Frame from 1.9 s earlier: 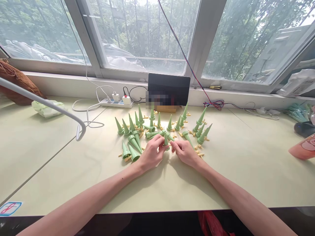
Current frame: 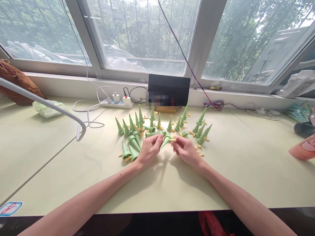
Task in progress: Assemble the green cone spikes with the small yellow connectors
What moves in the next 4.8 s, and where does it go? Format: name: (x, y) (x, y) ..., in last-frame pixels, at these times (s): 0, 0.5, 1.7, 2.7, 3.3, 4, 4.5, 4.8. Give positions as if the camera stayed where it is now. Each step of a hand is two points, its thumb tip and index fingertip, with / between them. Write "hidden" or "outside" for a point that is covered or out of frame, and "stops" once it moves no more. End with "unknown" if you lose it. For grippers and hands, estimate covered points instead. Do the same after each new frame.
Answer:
left hand: (165, 136)/(162, 147) (169, 141)/(165, 149) (169, 145)/(168, 148) (166, 136)/(163, 149) (167, 139)/(163, 147) (170, 144)/(168, 143) (169, 145)/(170, 144) (169, 142)/(168, 140)

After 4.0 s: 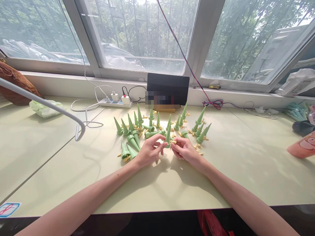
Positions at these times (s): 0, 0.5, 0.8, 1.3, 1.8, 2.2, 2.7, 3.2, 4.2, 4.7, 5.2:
green cone spike with yellow connector: (168, 138) (167, 139) (167, 138) (165, 142) (165, 145) (166, 145) (166, 143) (167, 141) (165, 145) (166, 143) (167, 139)
left hand: (169, 143)/(167, 143) (168, 145)/(169, 144) (168, 142)/(168, 139) (166, 135)/(164, 153) (168, 139)/(165, 151) (169, 142)/(164, 150) (168, 143)/(164, 152) (168, 143)/(168, 147) (165, 136)/(164, 149) (166, 139)/(164, 147) (168, 142)/(168, 142)
right hand: (170, 144)/(174, 149) (170, 144)/(174, 151) (170, 141)/(174, 147) (170, 146)/(172, 151) (169, 146)/(172, 152) (169, 145)/(174, 151) (169, 145)/(173, 151) (171, 143)/(175, 150) (169, 150)/(171, 155) (169, 147)/(174, 153) (169, 146)/(174, 152)

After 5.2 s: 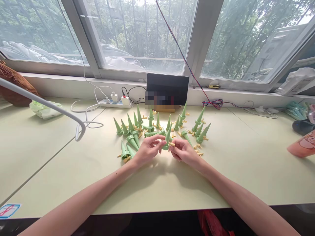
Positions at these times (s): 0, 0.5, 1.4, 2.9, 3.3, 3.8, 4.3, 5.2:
green cone spike with yellow connector: (167, 140) (168, 139) (166, 143) (168, 145) stops
left hand: (167, 142)/(168, 142) (167, 142)/(168, 140) (167, 138)/(166, 151) (172, 145)/(168, 152) stops

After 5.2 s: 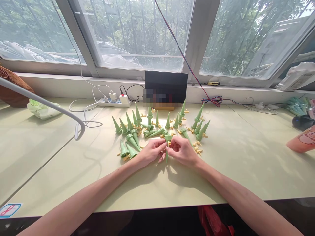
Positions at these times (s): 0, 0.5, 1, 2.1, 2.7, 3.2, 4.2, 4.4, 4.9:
left hand: (171, 144)/(167, 151) (170, 145)/(168, 152) (170, 144)/(168, 152) (169, 142)/(169, 151) (172, 144)/(169, 149) (169, 145)/(162, 149) (161, 146)/(160, 141) (155, 147)/(157, 141) (154, 147)/(159, 145)
right hand: (168, 149)/(174, 150) (169, 150)/(174, 151) (169, 150)/(175, 151) (171, 141)/(169, 138) (173, 136)/(172, 140) (171, 137)/(176, 149) (176, 134)/(177, 138) (176, 135)/(176, 139) (173, 137)/(174, 141)

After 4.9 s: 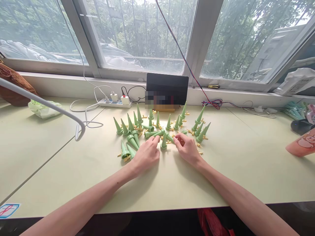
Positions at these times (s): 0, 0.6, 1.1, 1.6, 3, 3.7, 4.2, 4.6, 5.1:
left hand: (154, 148)/(159, 146) (153, 147)/(157, 145) (156, 137)/(159, 138) (166, 144)/(169, 145) (164, 144)/(164, 144) (164, 142)/(164, 141) stops
right hand: (174, 138)/(175, 143) (172, 140)/(173, 144) (171, 142)/(170, 145) (172, 141)/(171, 145) (174, 136)/(175, 138) (171, 140)/(172, 142) (169, 142)/(170, 144) stops

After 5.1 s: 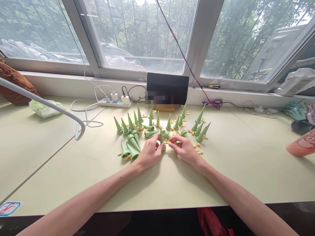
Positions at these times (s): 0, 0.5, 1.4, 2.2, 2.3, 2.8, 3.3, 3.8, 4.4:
right hand: (169, 143)/(169, 145) (169, 142)/(170, 147) (169, 143)/(177, 153) (169, 142)/(176, 152) (169, 142)/(174, 152) (169, 143)/(174, 151) (169, 144)/(173, 150) (169, 142)/(173, 149) (170, 144)/(175, 151)

